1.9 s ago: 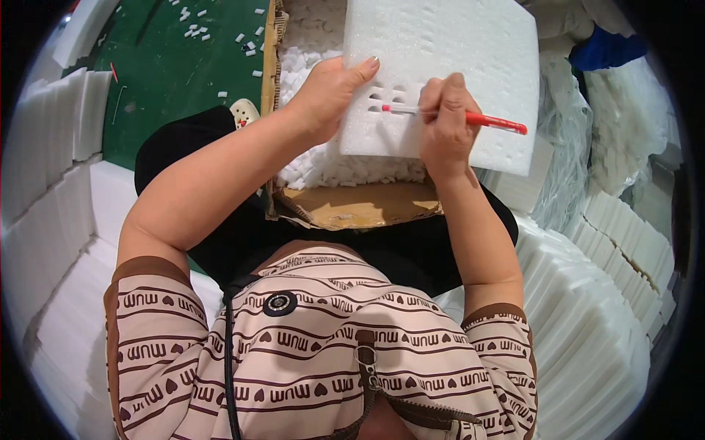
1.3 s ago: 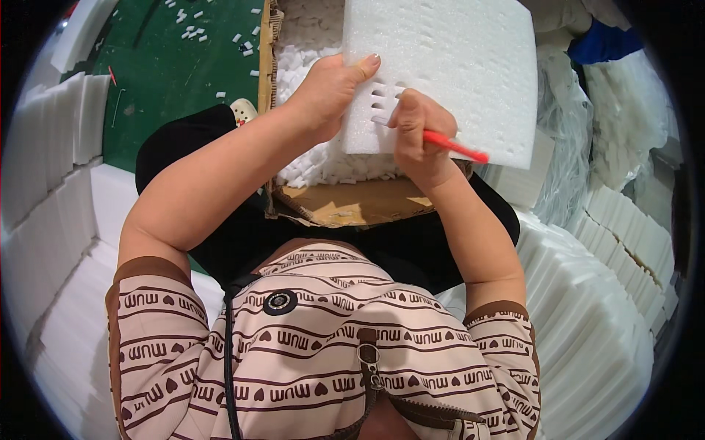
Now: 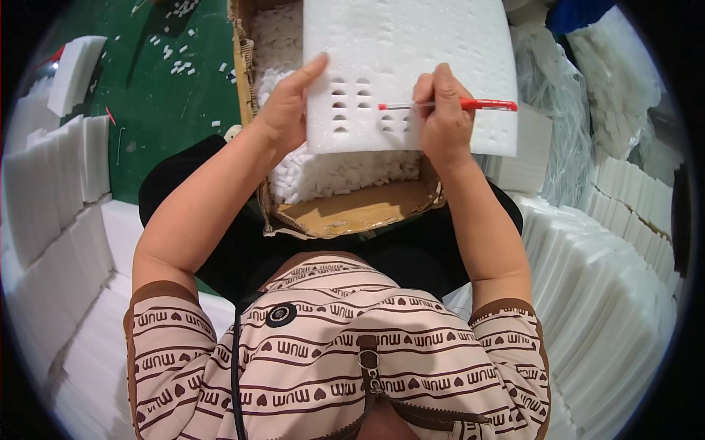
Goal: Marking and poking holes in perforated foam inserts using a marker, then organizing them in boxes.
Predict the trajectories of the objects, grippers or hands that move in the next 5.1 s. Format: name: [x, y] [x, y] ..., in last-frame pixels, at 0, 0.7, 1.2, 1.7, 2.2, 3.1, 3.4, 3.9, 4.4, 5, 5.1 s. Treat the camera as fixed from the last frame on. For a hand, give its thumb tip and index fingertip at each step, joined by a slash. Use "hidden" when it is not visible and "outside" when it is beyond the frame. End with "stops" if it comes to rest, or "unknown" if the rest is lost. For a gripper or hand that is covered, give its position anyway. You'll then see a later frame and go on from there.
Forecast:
white perforated foam sheet: [410, 57] [412, 61] [411, 57] [401, 64] [401, 69] [399, 82] [399, 78] [402, 78] [400, 73] stops
red pen: [452, 104] [403, 144] [368, 160] [501, 95] [489, 122] [463, 136] [458, 133] [450, 131] [480, 117] [395, 137] [421, 117]
left hand: [333, 63]/[347, 76] [336, 86]/[348, 90] [340, 81]/[350, 86] [314, 87]/[323, 89] [311, 94]/[316, 87] [315, 100]/[321, 97] [322, 103]/[326, 100] [326, 104]/[331, 100] [326, 104]/[331, 98] [332, 110]/[337, 100] [332, 107]/[334, 98]
right hand: [445, 67]/[422, 108] [349, 113]/[365, 127] [365, 120]/[370, 138] [511, 68]/[474, 73] [494, 93]/[461, 125] [429, 107]/[436, 136] [434, 107]/[437, 135] [420, 104]/[430, 133] [434, 94]/[448, 125] [394, 98]/[395, 122] [397, 97]/[401, 122]

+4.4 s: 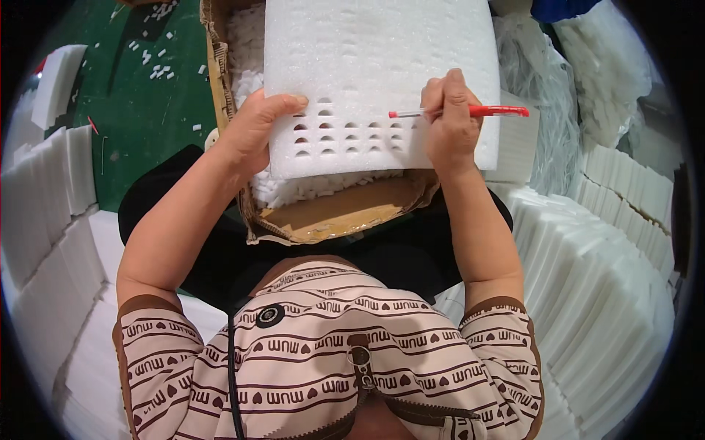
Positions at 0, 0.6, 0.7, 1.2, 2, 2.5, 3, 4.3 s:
red pen: [463, 111] [376, 134] [402, 113] [441, 92] [451, 85] [389, 99] [420, 97] [430, 107]
left hand: [305, 104]/[310, 96] [311, 109]/[316, 99] [310, 107]/[313, 96] [311, 109]/[316, 97] [307, 109]/[312, 97] [307, 111]/[310, 99] [302, 109]/[305, 94] [292, 108]/[295, 91]
right hand: [415, 89]/[430, 120] [374, 95]/[375, 119] [376, 94]/[381, 119] [390, 71]/[392, 98] [403, 62]/[402, 93] [380, 69]/[387, 99] [388, 76]/[393, 106] [387, 80]/[394, 109]

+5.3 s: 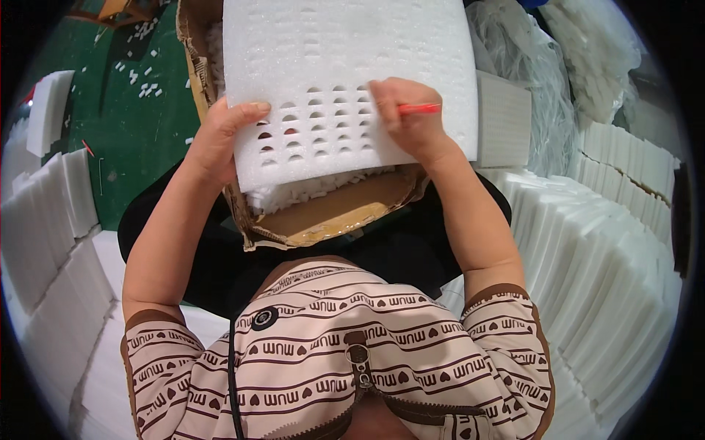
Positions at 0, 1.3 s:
red pen: [405, 109] [451, 71]
right hand: [393, 85]/[397, 110] [412, 44]/[406, 71]

